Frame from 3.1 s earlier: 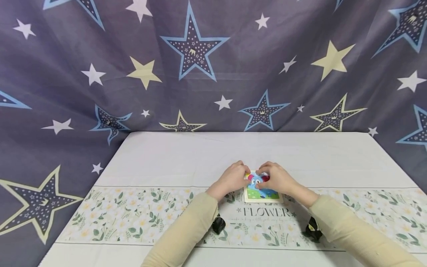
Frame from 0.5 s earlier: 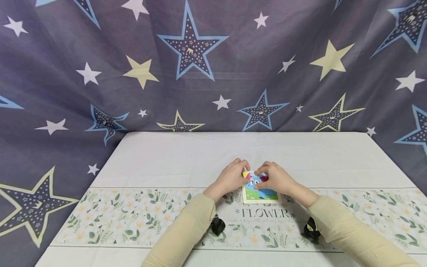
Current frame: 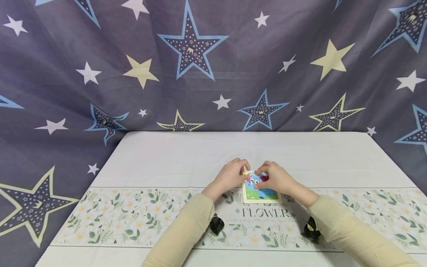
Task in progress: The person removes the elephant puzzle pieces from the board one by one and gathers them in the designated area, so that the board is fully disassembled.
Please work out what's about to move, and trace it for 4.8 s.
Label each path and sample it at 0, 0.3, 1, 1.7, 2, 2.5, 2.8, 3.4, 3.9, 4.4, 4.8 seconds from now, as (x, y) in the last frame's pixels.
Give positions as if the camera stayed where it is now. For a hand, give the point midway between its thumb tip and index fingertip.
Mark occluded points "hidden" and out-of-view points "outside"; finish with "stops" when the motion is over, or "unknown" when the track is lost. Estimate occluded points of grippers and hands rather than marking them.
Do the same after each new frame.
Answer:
yellow and pink puzzle piece: (248, 175) (247, 175) (246, 176) (239, 177) (235, 176) (228, 175) (222, 175) (215, 175) (208, 173) (203, 173) (201, 175)
left hand: (244, 173) (243, 173) (243, 171) (235, 169) (231, 169) (224, 168) (218, 169) (212, 168) (205, 167) (201, 167) (198, 168)

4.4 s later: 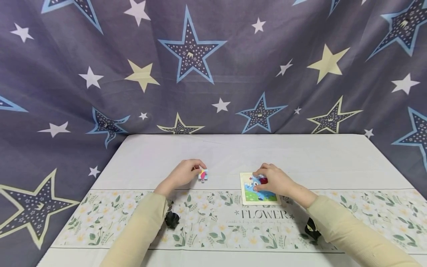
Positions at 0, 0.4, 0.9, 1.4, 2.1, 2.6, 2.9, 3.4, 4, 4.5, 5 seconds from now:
yellow and pink puzzle piece: (203, 175) (201, 176) (197, 178) stops
left hand: (201, 169) (198, 170) (194, 173) (193, 174) (194, 175) (194, 175) (194, 175) (193, 176) (193, 175) (193, 174) (198, 173)

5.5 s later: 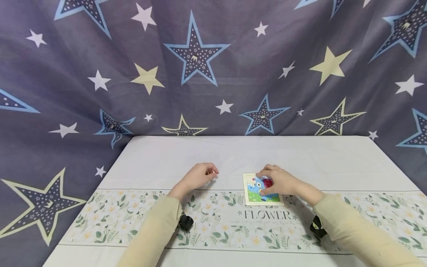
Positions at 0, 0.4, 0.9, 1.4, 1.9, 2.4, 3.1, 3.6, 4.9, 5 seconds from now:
left hand: (214, 173) (224, 176) (236, 179) (247, 184) (248, 186) (248, 186) (249, 186) (248, 185) (247, 180) (246, 180)

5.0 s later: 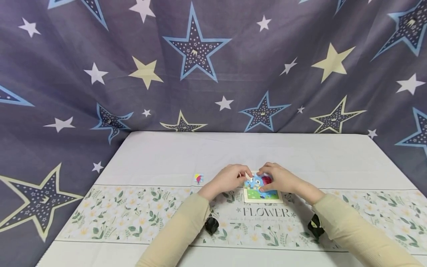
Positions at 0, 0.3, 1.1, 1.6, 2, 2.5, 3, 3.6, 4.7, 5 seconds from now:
blue elephant trunk puzzle piece: (250, 183) (248, 183) (239, 184) (232, 186) (226, 187) (218, 188) (211, 190) (203, 190) (199, 192) (199, 192)
left hand: (245, 177) (242, 177) (234, 177) (228, 179) (221, 181) (213, 182) (207, 183) (198, 184) (195, 185) (195, 185)

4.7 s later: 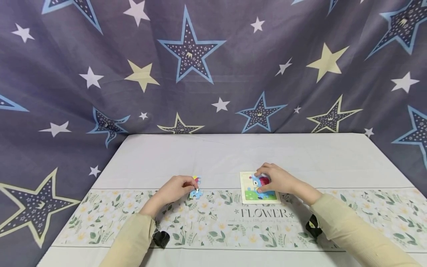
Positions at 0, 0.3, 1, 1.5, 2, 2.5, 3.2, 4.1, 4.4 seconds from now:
left hand: (192, 187) (192, 187) (203, 185) (215, 185) (231, 186) (244, 189) stops

